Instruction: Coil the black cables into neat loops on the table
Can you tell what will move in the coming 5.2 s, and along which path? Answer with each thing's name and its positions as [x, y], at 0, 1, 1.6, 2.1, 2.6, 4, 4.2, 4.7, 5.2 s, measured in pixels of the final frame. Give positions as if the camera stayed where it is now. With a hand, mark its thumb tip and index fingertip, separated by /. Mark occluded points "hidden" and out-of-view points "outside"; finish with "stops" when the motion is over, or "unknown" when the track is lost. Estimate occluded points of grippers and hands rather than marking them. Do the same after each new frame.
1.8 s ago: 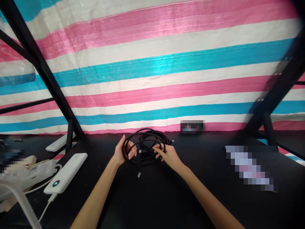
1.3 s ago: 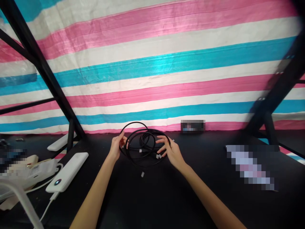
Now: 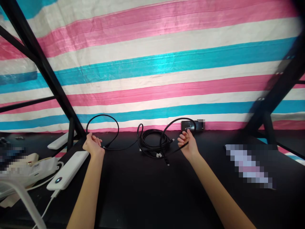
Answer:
black cable: [141, 139] [152, 144] [152, 149] [145, 154] [148, 153] [148, 145] [148, 144] [155, 143] [152, 144]
right hand: [187, 126]/[184, 134] [205, 126]/[206, 132] [194, 125]/[194, 131] [160, 143]/[157, 147] [161, 144]/[168, 151] [156, 143]/[156, 145] [155, 144]/[155, 146] [164, 137]/[162, 139] [164, 136]/[165, 141]

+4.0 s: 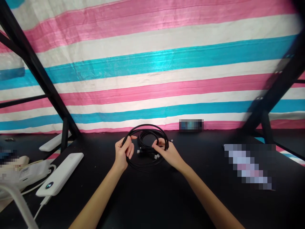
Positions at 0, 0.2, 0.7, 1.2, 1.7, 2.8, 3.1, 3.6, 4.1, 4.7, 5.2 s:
black cable: [146, 146] [145, 145] [153, 144] [149, 146] [146, 144] [154, 165] [156, 178] [155, 174] [157, 150] stops
left hand: [131, 137]/[136, 139] [130, 138]/[136, 142] [137, 145]/[144, 156] [132, 136]/[128, 152] [130, 134]/[126, 145] [146, 149]/[148, 143] [150, 156]/[155, 152] [151, 151]/[151, 147] [149, 150]/[154, 150] [153, 160]/[155, 164] [150, 155]/[152, 157]
right hand: [153, 144]/[154, 146] [152, 145]/[153, 147] [162, 138]/[160, 140] [162, 137]/[163, 142] [155, 142]/[157, 150] [158, 148]/[159, 148] [155, 155]/[156, 157] [154, 148]/[156, 151] [166, 134]/[165, 137] stops

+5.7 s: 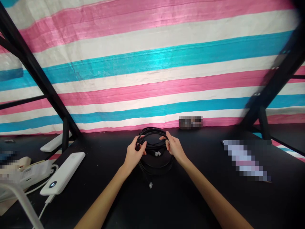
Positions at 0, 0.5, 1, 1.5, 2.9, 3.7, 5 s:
black cable: [155, 156] [154, 157] [155, 157] [152, 150] [154, 136] [152, 136] [150, 136]
left hand: [147, 142]/[145, 137] [139, 137]/[146, 145] [140, 137]/[147, 142] [135, 135]/[133, 145] [151, 145]/[148, 155] [147, 146]/[145, 143] [150, 144]/[144, 139]
right hand: [166, 131]/[160, 139] [163, 133]/[159, 142] [163, 133]/[159, 142] [159, 138]/[168, 147] [162, 137]/[161, 141] [165, 139]/[162, 133] [159, 142]/[159, 137]

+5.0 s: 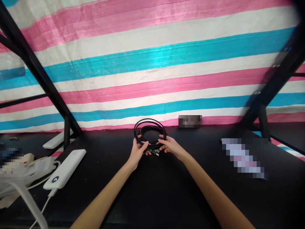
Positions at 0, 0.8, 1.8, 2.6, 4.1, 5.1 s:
black cable: [150, 134] [154, 132] [155, 133] [154, 134] [143, 137] [136, 138]
coiled black cable bundle: [152, 137] [152, 137] [152, 137] [152, 137] [143, 140] [136, 141]
left hand: [149, 141]/[143, 136] [149, 142]/[145, 135] [146, 145]/[143, 137] [145, 147]/[146, 147] [151, 151]/[153, 142] [144, 151]/[144, 144]
right hand: [158, 140]/[159, 135] [162, 137]/[163, 134] [162, 136]/[164, 133] [172, 135]/[172, 132] [154, 144]/[157, 135] [151, 148]/[151, 139]

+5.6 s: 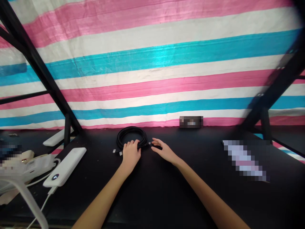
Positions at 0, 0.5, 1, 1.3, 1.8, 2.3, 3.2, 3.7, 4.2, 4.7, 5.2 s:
black cable: [132, 137] [130, 137] [129, 137] [129, 137] [129, 137] [129, 137] [127, 135] [117, 132] [141, 134] [149, 143] [152, 147]
right hand: [152, 148]/[152, 139] [153, 148]/[152, 139] [153, 148]/[152, 140] [153, 149]/[151, 141] [153, 149]/[151, 142] [153, 149]/[151, 142] [153, 149]/[150, 143] [153, 149]/[151, 143] [169, 130]/[153, 133] [161, 135]/[159, 132] [164, 132]/[162, 134]

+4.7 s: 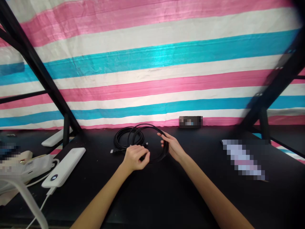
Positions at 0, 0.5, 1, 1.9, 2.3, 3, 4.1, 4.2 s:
black cable: [148, 143] [152, 147] [150, 147] [151, 148] [150, 138] [153, 137] [149, 133] [149, 133]
left hand: [147, 152]/[148, 156] [136, 133]/[142, 139] [132, 131]/[135, 137] [135, 133]/[137, 144] [118, 128]/[122, 132] [112, 128]/[115, 140] [115, 128]/[120, 133] [112, 128]/[117, 132]
right hand: [161, 135]/[159, 132] [163, 132]/[162, 134] [164, 131]/[162, 131] [164, 132]/[161, 135] [179, 126]/[174, 128] [196, 123]/[189, 126] [177, 126]/[171, 133] [183, 125]/[175, 130]

